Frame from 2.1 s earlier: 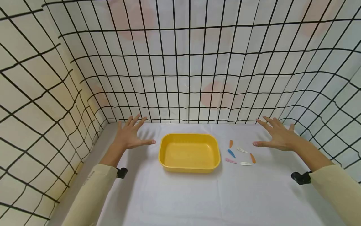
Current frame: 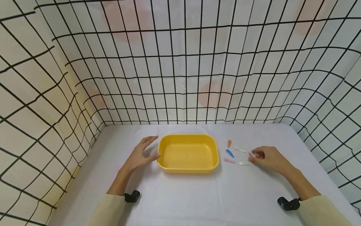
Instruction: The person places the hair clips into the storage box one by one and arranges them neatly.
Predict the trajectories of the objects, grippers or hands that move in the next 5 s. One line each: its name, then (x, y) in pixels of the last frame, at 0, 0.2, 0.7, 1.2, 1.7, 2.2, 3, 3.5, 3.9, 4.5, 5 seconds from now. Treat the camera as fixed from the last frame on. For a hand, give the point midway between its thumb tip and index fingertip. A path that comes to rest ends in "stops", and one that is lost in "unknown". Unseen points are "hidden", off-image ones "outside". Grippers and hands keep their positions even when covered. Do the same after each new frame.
orange hair clip: (250, 156) (251, 155) (252, 155) (248, 149) (227, 142) (205, 143) (180, 151) (170, 156) (169, 157) stops
right hand: (252, 155) (253, 156) (253, 156) (249, 148) (230, 143) (206, 143) (183, 150) (173, 154) (172, 156) (172, 156) (182, 149)

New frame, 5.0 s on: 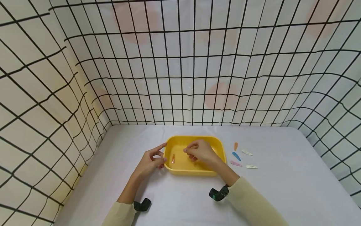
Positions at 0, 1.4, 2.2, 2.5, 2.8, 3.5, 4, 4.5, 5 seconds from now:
white hair clip: (251, 167) (251, 167) (251, 166) (248, 164) (247, 165) (253, 163) (253, 159) (245, 152) (231, 147)
right hand: (188, 150) (245, 151) (255, 162) (252, 161) (252, 163) (255, 165) (253, 160) (246, 150) (232, 145)

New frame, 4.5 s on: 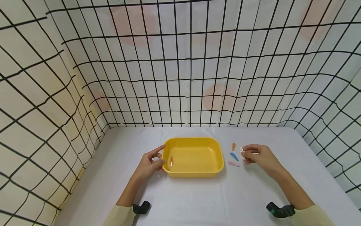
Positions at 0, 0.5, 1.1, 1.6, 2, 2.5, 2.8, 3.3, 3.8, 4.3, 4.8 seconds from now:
white hair clip: (243, 152) (229, 147) (206, 148) (192, 150) (185, 152) (179, 159) (178, 159) stops
right hand: (244, 150) (230, 145) (208, 146) (195, 148) (187, 151) (181, 157) (180, 158) (180, 160) (183, 156) (194, 152) (214, 145)

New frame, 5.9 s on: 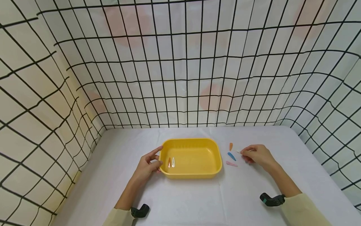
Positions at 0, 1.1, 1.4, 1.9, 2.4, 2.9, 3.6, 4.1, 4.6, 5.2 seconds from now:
white hair clip: (240, 153) (241, 152) (242, 151) (243, 152) (243, 153) (238, 149) (226, 145) (213, 145) (199, 146) (185, 153)
right hand: (243, 152) (242, 153) (243, 153) (245, 152) (245, 151) (240, 147) (228, 143) (216, 144) (202, 145) (189, 152)

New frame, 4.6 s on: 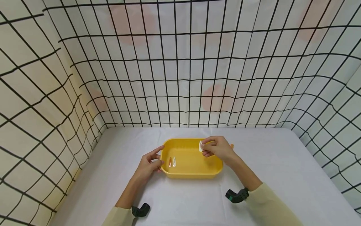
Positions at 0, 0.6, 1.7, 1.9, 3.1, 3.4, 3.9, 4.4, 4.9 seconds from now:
white hair clip: (201, 146) (187, 153) (179, 162) stops
right hand: (204, 146) (190, 152) (182, 161) (182, 161) (194, 151) (204, 146) (224, 146) (235, 158) (237, 164)

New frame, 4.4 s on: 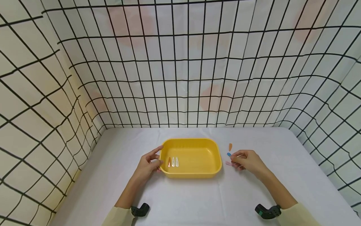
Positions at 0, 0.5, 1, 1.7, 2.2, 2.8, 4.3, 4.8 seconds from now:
pink hair clip: (230, 164) (230, 164) (231, 166) (230, 163) (232, 162) (233, 159) (203, 150) (188, 154)
right hand: (233, 158) (235, 163) (233, 163) (232, 165) (234, 164) (235, 158) (205, 149) (191, 153)

